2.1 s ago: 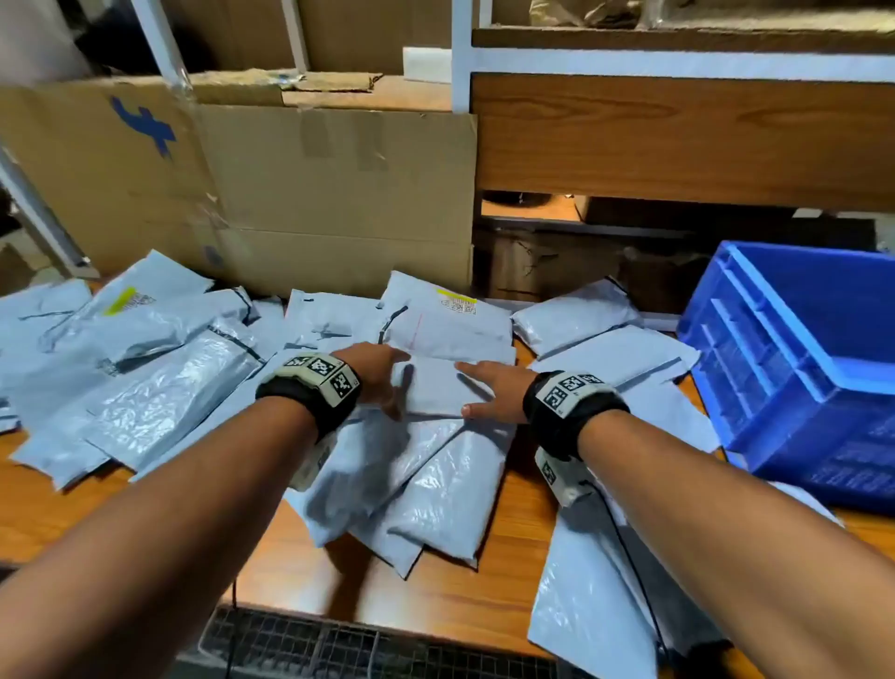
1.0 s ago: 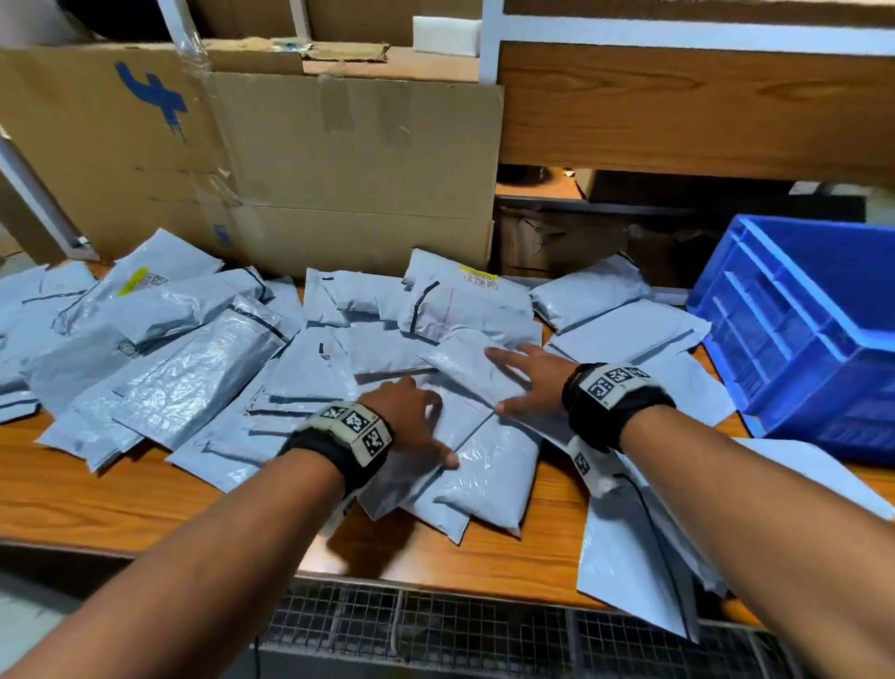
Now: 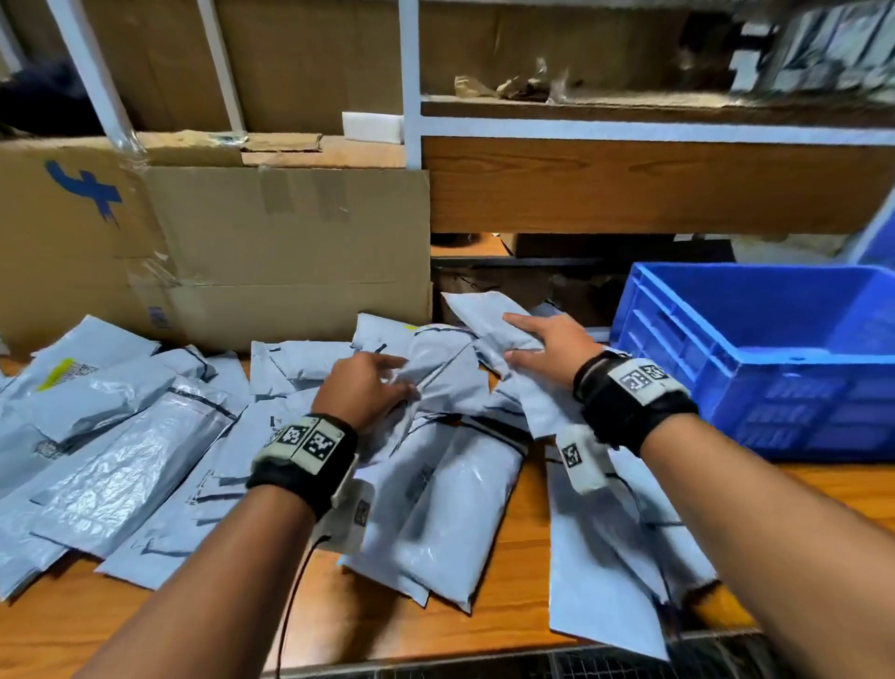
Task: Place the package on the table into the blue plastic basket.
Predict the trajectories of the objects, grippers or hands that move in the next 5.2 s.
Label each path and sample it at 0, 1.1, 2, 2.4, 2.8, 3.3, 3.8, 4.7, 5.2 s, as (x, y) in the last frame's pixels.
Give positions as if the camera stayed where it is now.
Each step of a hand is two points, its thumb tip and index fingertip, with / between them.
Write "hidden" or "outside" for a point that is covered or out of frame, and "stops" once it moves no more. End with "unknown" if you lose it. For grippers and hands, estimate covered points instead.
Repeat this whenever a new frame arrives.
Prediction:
crinkled gray mailer bag: (427, 385) (789, 266) (744, 351) (740, 354) (734, 388) hidden hidden (692, 358) (692, 358)
flat gray mailer bag: (515, 353) (839, 229) (789, 346) (813, 343) (814, 374) (760, 386) (740, 388) (723, 355) (723, 355)
left hand: (418, 390)/(404, 365) (806, 233)/(767, 232) (747, 337)/(731, 331) (758, 307)/(745, 312) (763, 390)/(724, 364) unknown
right hand: (505, 356)/(506, 315) (837, 236)/(827, 198) (795, 346)/(770, 333) (803, 317)/(788, 322) (839, 370)/(767, 353) (782, 384)/(727, 344) (767, 392)/(713, 354) (779, 354)/(729, 312) (850, 372)/(789, 352)

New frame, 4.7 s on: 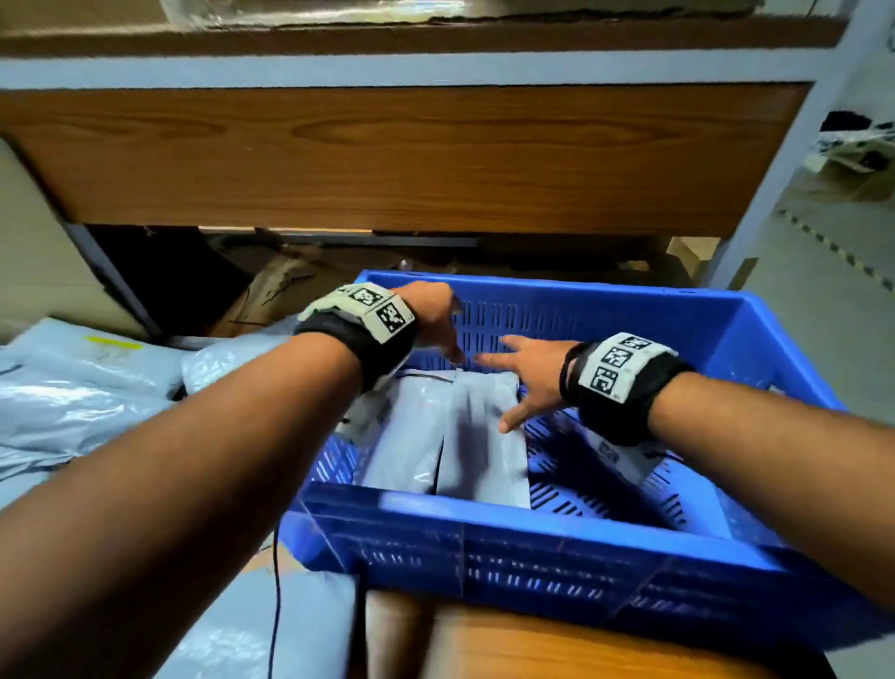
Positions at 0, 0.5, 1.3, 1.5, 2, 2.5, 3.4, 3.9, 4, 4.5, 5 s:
smooth gray mailer bag: (273, 623) (273, 623) (273, 623) (273, 623) (223, 610) (255, 646) (330, 271) (638, 279) (636, 305) (590, 426) (619, 484)
glossy gray mailer bag: hidden hidden outside outside outside outside outside (452, 350) (516, 359) (513, 463) (521, 473)
left hand: (464, 357)/(458, 311) (334, 461)/(340, 446) (197, 560)/(210, 430) outside/(158, 527) outside/(103, 573) outside/(167, 608) (95, 384)/(111, 293) (506, 334)/(501, 297) (557, 346)/(538, 311) (553, 435)/(537, 404) (525, 466)/(543, 415)
right hand: (496, 431)/(475, 352) (403, 531)/(383, 463) (297, 572)/(340, 474) outside/(192, 631) outside/(176, 593) outside/(198, 616) (262, 293)/(272, 154) (605, 304)/(622, 209) (614, 325)/(620, 240) (622, 401)/(608, 373) (617, 467)/(580, 412)

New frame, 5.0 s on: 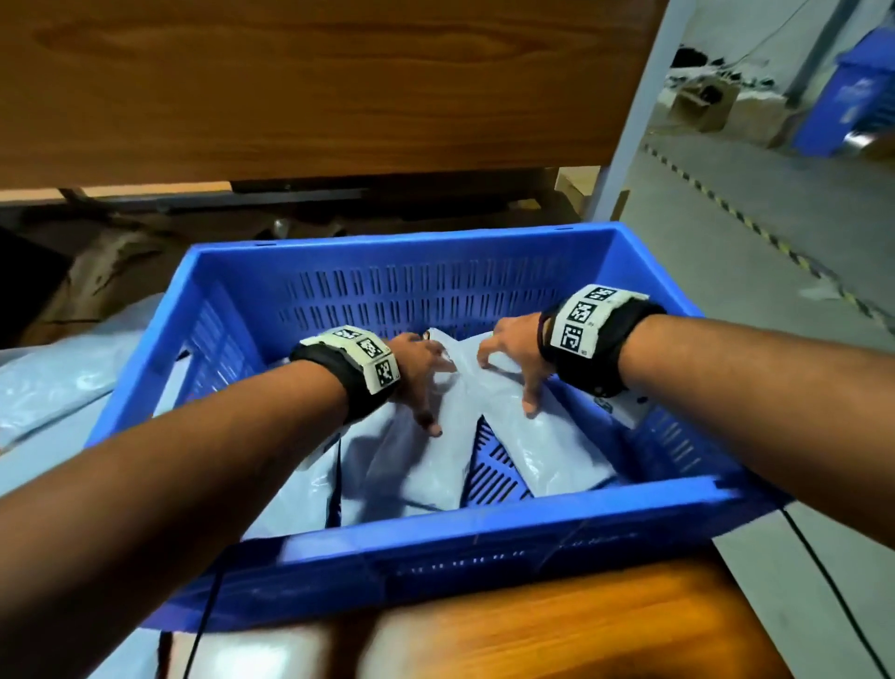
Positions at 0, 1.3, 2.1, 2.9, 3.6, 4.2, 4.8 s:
smooth gray mailer bag: (531, 427) (541, 435) (547, 436) (560, 446) (503, 457) hidden hidden
glossy gray mailer bag: (434, 441) (426, 437) (449, 436) (453, 442) (449, 393) stops
left hand: (438, 431)/(451, 373) (362, 464)/(355, 356) (449, 467)/(434, 380) (379, 483)/(373, 366) (137, 209)/(162, 157) outside outside
right hand: (528, 414)/(487, 364) (465, 447)/(440, 373) (526, 437)/(486, 350) (517, 454)/(475, 374) (305, 229)/(333, 187) outside outside

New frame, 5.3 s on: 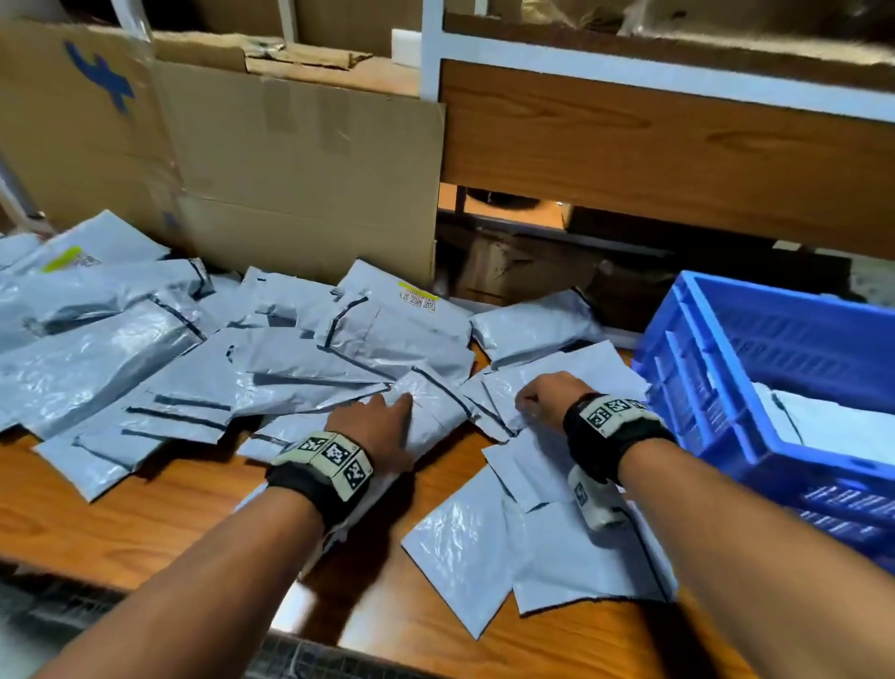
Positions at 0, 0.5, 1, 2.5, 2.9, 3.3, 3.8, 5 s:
plump gray mailer bag: (399, 427) (391, 431) (402, 426) (664, 268) outside outside outside outside
slim gray mailer bag: (566, 381) (537, 383) (512, 384) (833, 243) outside outside outside outside
left hand: (413, 463)/(405, 398) (415, 462)/(407, 389) (414, 462)/(407, 389) (674, 300)/(657, 228) outside/(887, 312) outside/(869, 380) outside/(860, 433) outside/(859, 410)
right hand: (530, 403)/(529, 412) (540, 408)/(520, 387) (490, 423)/(500, 395) (802, 258)/(800, 204) outside outside outside outside/(892, 420)

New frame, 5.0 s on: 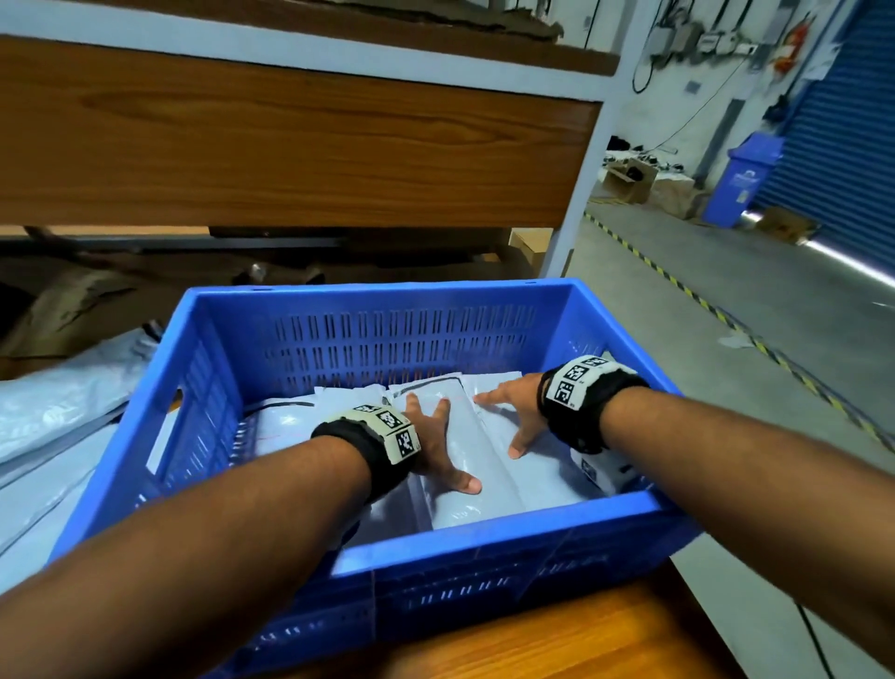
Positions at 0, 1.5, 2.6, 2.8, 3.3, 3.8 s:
plump gray mailer bag: (459, 455) (453, 455) (438, 443) stops
left hand: (480, 489)/(443, 392) (440, 477)/(406, 392) outside outside outside outside
right hand: (512, 453)/(479, 390) (498, 431)/(474, 359) outside outside outside outside

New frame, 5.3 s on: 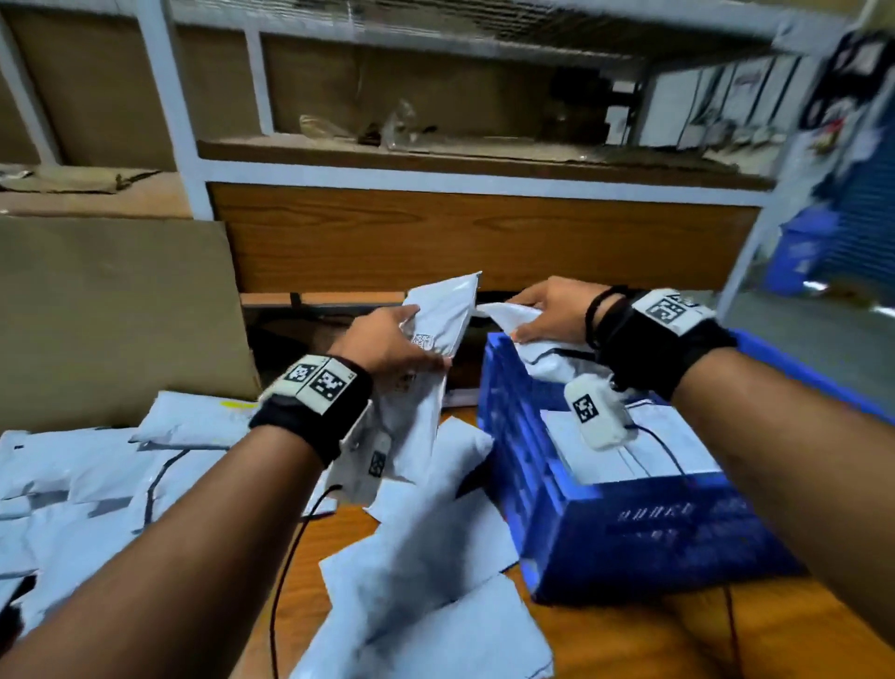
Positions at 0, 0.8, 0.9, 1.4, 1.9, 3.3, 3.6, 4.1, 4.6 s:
gray mailer bag with printed label: (422, 371) (596, 433) (588, 440) (591, 466) (608, 473) (586, 486) (579, 490) (605, 467) (598, 452)
gray mailer bag with black strip: (545, 343) (729, 394) (719, 402) (694, 425) (697, 435) (750, 436) (779, 436) stops
left hand: (447, 360)/(414, 308) (627, 421)/(575, 404) (613, 429)/(568, 414) (610, 455)/(551, 436) (609, 503)/(572, 453) (597, 488)/(564, 426) (597, 486)/(538, 428) (595, 461)/(569, 446) (569, 331)/(560, 318)
right hand: (508, 337)/(503, 313) (686, 401)/(666, 394) (669, 409)/(648, 403) (612, 416)/(604, 407) (662, 474)/(606, 437) (679, 470)/(626, 411) (677, 467)/(621, 409) (632, 460)/(594, 427) (627, 325)/(608, 310)

